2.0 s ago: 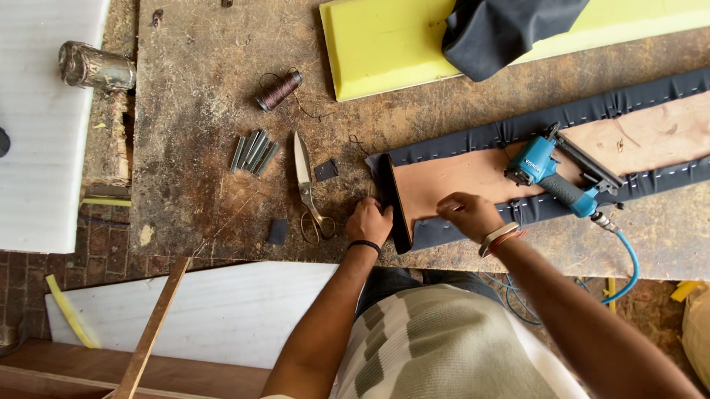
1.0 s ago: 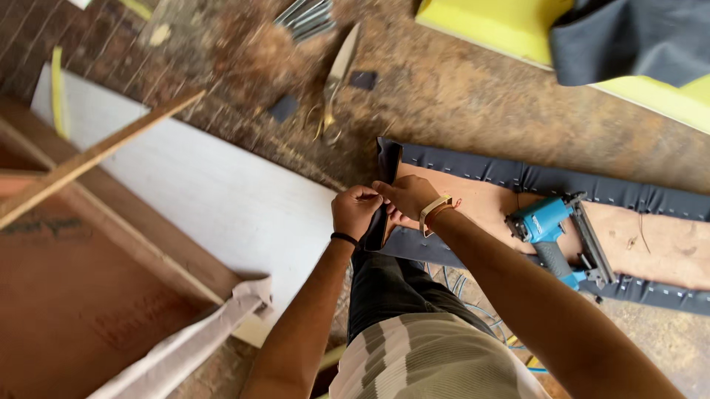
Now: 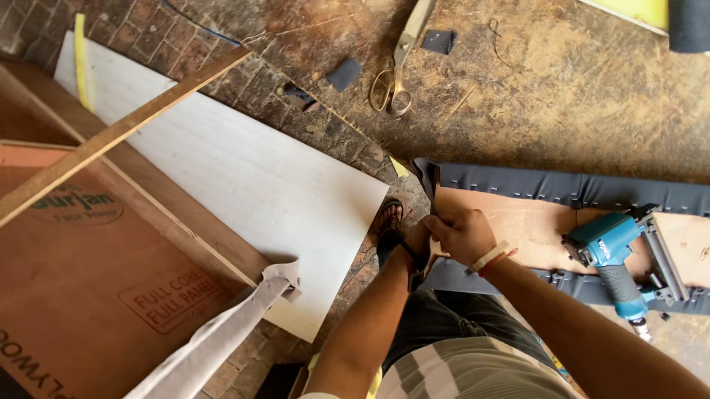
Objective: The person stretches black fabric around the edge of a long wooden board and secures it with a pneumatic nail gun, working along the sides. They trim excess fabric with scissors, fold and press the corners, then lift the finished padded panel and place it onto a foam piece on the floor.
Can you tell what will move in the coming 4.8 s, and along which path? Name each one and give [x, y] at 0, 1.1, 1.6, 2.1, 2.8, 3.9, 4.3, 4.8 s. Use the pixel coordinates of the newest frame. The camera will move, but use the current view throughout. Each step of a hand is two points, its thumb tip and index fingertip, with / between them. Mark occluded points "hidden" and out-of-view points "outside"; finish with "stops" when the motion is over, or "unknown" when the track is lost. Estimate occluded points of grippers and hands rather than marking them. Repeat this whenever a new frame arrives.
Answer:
long wooden board wrapped in black fabric: [605, 242] [689, 252] [650, 256] [665, 235] [612, 221] [637, 230] [659, 239] [659, 248]
blue pneumatic nail gun: [621, 257] [604, 234] [477, 224] [537, 192] [528, 229] [528, 229] [528, 214] [492, 269]
left hand: [440, 214]/[448, 226] [457, 216]/[444, 172] [467, 216]/[448, 175] [397, 219]/[415, 203] [423, 241]/[431, 227] [422, 235]/[449, 237] [446, 247]/[440, 222] [444, 233]/[444, 221]
right hand: [428, 218]/[435, 234] [570, 249]/[591, 226] [469, 227]/[477, 230] [527, 218]/[536, 165] [403, 246]/[402, 246] [430, 253]/[442, 263] [524, 224]/[536, 195] [493, 256]/[497, 232]

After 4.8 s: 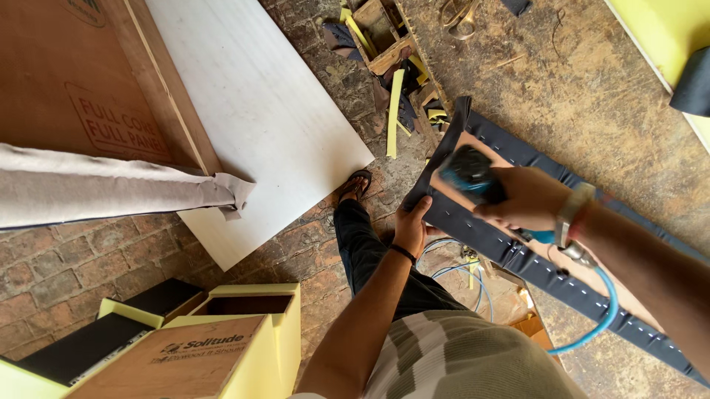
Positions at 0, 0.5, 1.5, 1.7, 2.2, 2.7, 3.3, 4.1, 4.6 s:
long wooden board wrapped in black fabric: [593, 266] [605, 266] [610, 266] [601, 265] [591, 264] [571, 265] [574, 282] [577, 312] [577, 312]
blue pneumatic nail gun: [494, 194] [438, 205] [491, 187] [481, 163] [453, 183] [450, 201] [567, 247] [572, 281] [572, 281]
left hand: [428, 197]/[431, 191] [431, 200]/[434, 194] [439, 184]/[439, 155] [441, 185]/[438, 158] [445, 200]/[441, 187] [425, 232]/[428, 199] [375, 269]/[375, 264] [408, 196]/[412, 195] [419, 204]/[431, 197]
right hand: [475, 213]/[485, 199] [442, 219]/[458, 224] [486, 205]/[500, 210] [473, 187]/[486, 193] [453, 198]/[466, 205] [445, 215]/[460, 222] [526, 258]/[573, 238] [406, 212]/[424, 201] [414, 204]/[422, 207]

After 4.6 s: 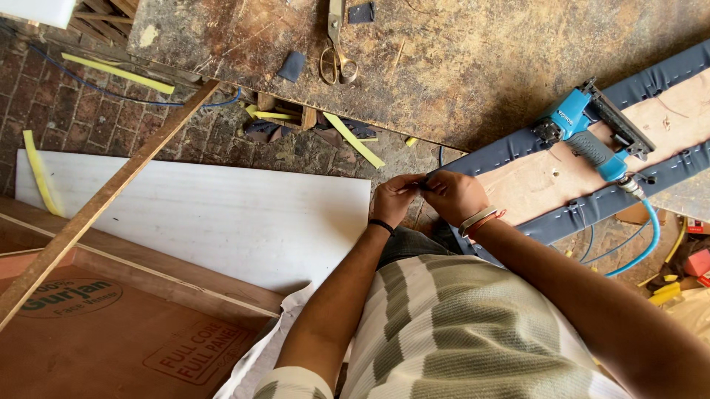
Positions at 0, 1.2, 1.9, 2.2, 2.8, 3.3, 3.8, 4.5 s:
long wooden board wrapped in black fabric: [621, 150] [610, 149] [647, 113] [662, 105] [654, 122] [646, 132] [652, 123] [623, 130]
blue pneumatic nail gun: [597, 133] [597, 133] [599, 98] [569, 110] [490, 137] [495, 158] [537, 148] outside
left hand: [423, 185]/[427, 172] [415, 166]/[449, 158] [453, 145]/[430, 159] [468, 144]/[438, 157] [473, 150]/[461, 151] [483, 172]/[452, 147] [490, 185]/[454, 147] [443, 145]/[445, 117]
right hand: [420, 192]/[428, 187] [436, 172]/[447, 175] [560, 130]/[594, 86] [546, 126]/[554, 111] [486, 139]/[503, 136] [491, 158]/[507, 154] [509, 163]/[526, 160] [639, 217]/[646, 228]

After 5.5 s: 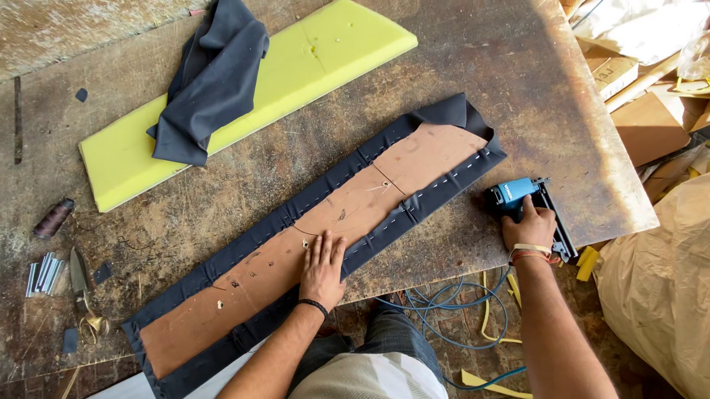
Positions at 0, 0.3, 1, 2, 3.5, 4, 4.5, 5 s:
long wooden board wrapped in black fabric: [327, 227] [290, 247] [295, 266] [309, 284] [283, 271] [291, 265] [287, 276] [279, 274]
blue pneumatic nail gun: [529, 211] [536, 233] [536, 233] [536, 233] [457, 261] [495, 218] [486, 217] [486, 217]
left hand: [347, 281]/[343, 234] [292, 311]/[294, 268] [401, 231]/[416, 221] [423, 256]/[429, 261] [421, 260]/[430, 257] [382, 239]/[396, 231] [374, 202]/[371, 193] [378, 208]/[378, 202]
right hand: [504, 213]/[528, 188] [448, 213]/[474, 206] [443, 233]/[442, 236] [426, 266]/[434, 254] [447, 260]/[451, 272] [476, 236]/[503, 225] [399, 194]/[404, 159] [381, 202]/[384, 162]

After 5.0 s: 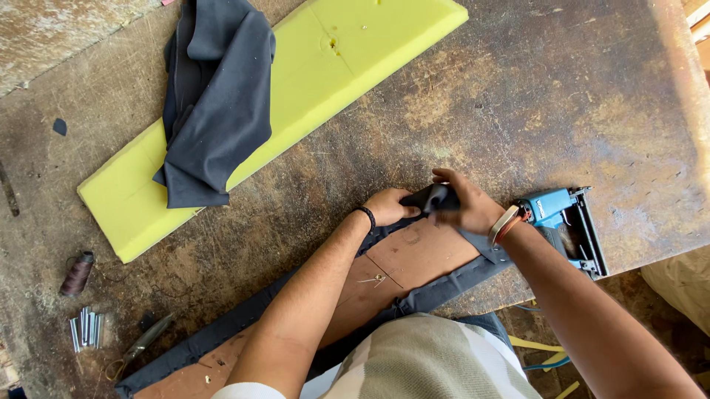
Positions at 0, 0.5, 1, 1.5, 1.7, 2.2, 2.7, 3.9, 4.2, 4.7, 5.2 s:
long wooden board wrapped in black fabric: [327, 305] [326, 305] [316, 320] [304, 319] [299, 321] [289, 323] [288, 316] [318, 322] [305, 315] [312, 311] [292, 326]
blue pneumatic nail gun: [562, 227] [562, 227] [562, 227] [563, 226] [567, 222] [446, 240] [463, 242] [547, 230] stops
left hand: [422, 214]/[419, 202] [424, 218]/[426, 204] [421, 207]/[431, 211] [433, 263]/[430, 249] [433, 263]/[430, 248] [446, 276]/[432, 249] [439, 270]/[433, 244] [458, 254]/[457, 249] [447, 242]/[444, 237] [444, 224]/[447, 232] [433, 272]/[424, 280]
right hand: [432, 216]/[432, 168] [444, 202]/[436, 182] [450, 253]/[431, 240] [512, 228]/[529, 207] [527, 228]/[585, 204] [426, 229]/[445, 249] [442, 227]/[462, 248] [456, 281]/[468, 249] [442, 265]/[456, 250] [465, 248]/[465, 236] [431, 262]/[417, 270]

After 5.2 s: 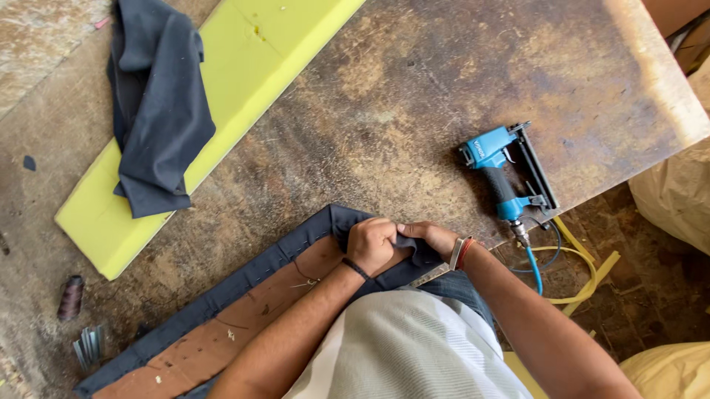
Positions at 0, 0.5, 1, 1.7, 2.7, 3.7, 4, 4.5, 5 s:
long wooden board wrapped in black fabric: [266, 305] [246, 313] [261, 302] [308, 313] [277, 319] [260, 358] [289, 348] [335, 318] [359, 316]
left hand: [396, 231]/[389, 240] [388, 206]/[392, 212] [374, 164]/[380, 173] [388, 184]/[376, 184] [344, 206]/[328, 212] [272, 357]/[247, 361] [298, 357]/[270, 362] [343, 341]/[312, 346] [376, 337]/[344, 339]
right hand: [396, 222]/[388, 235] [396, 247]/[396, 218] [386, 208]/[404, 191] [398, 190]/[407, 164] [359, 204]/[369, 194] [251, 346]/[198, 303] [291, 334]/[248, 297] [362, 328]/[339, 306] [375, 329]/[367, 321]

